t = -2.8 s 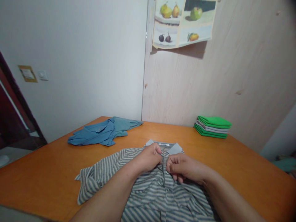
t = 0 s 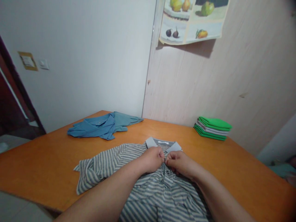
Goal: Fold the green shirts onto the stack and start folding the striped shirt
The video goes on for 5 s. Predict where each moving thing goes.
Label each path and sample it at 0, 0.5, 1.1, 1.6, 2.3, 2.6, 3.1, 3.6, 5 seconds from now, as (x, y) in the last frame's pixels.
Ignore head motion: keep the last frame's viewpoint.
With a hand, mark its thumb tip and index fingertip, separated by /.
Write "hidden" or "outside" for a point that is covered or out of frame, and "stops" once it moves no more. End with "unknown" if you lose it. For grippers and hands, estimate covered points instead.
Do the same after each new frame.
gray striped polo shirt: (158, 191) (158, 187) (160, 186) (160, 188) (161, 190) (160, 189) (157, 185) (157, 184) (156, 187)
left hand: (160, 160)/(163, 162) (161, 158)/(164, 158) (162, 156)/(164, 157) (163, 157)/(165, 158) (164, 157)/(165, 157) (163, 157)/(165, 156) (162, 156)/(163, 154) (163, 154)/(160, 148) (158, 156)/(159, 157)
right hand: (166, 163)/(169, 165) (170, 157)/(170, 157) (172, 155)/(174, 157) (167, 155)/(169, 157) (168, 155)/(170, 157) (167, 157)/(169, 157) (165, 159)/(166, 159) (164, 157)/(166, 158) (167, 151)/(168, 156)

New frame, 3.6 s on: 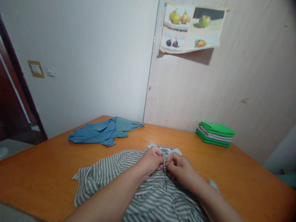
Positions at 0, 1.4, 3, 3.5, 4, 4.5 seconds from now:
gray striped polo shirt: (159, 194) (158, 199) (160, 187) (160, 182) (161, 185) (164, 188)
left hand: (165, 162)/(162, 156) (160, 163)/(161, 165) (161, 157)/(159, 161) (161, 158)/(162, 159) unknown
right hand: (166, 165)/(168, 166) (169, 158)/(171, 164) (170, 161)/(168, 161) (171, 161)/(168, 159) (171, 158)/(168, 159) (173, 152)/(172, 154)

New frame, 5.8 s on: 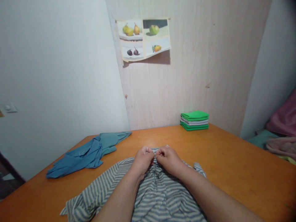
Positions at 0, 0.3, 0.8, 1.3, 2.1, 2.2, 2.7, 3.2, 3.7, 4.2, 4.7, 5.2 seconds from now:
gray striped polo shirt: (155, 191) (156, 192) (156, 192) (155, 192) (156, 192) (156, 192) (156, 193) (158, 194) (159, 193) (159, 191) (158, 194) (155, 198)
left hand: (155, 156)/(152, 155) (156, 155)/(150, 151) (156, 155)/(150, 150) (153, 157)/(150, 152) (157, 159)/(153, 150) (156, 160)/(155, 151) (148, 152)/(148, 149) (144, 157)/(142, 156) (139, 150)/(141, 152) (134, 145)/(134, 143) (150, 159)/(156, 158) (149, 160)/(156, 157)
right hand: (159, 157)/(157, 159) (159, 158)/(157, 159) (159, 157)/(157, 159) (158, 158)/(157, 157) (159, 156)/(162, 158) (159, 156)/(162, 158) (165, 149)/(166, 153) (169, 154)/(169, 147) (170, 149)/(171, 151) (170, 142)/(171, 140) (161, 156)/(161, 157) (160, 188)/(160, 185)

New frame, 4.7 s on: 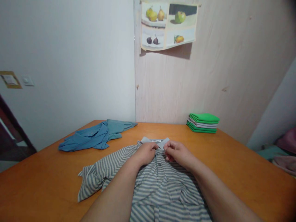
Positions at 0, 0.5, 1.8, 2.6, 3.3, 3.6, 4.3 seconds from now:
gray striped polo shirt: (158, 183) (155, 186) (156, 189) (155, 189) (155, 188) (157, 188) (158, 183)
left hand: (153, 151)/(159, 151) (152, 151)/(160, 150) (155, 153)/(160, 150) (158, 155)/(159, 147) (163, 164)/(160, 148) (163, 167)/(159, 147) (161, 163)/(158, 150)
right hand: (166, 150)/(165, 150) (162, 178)/(163, 176) (166, 185)/(162, 183) (162, 182)/(160, 185) (161, 183)/(159, 187) (171, 147)/(172, 151) (183, 155)/(184, 155)

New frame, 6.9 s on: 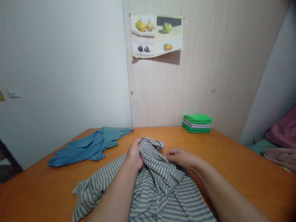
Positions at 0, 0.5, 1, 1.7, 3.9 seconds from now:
left hand: (143, 140)/(146, 141) (139, 140)/(142, 140) (144, 142)/(144, 142) (157, 142)/(155, 150) (142, 137)/(145, 137)
right hand: (164, 160)/(166, 162) (177, 136)/(179, 141) (181, 135)/(181, 135) (174, 138)/(171, 143) (170, 140)/(171, 144)

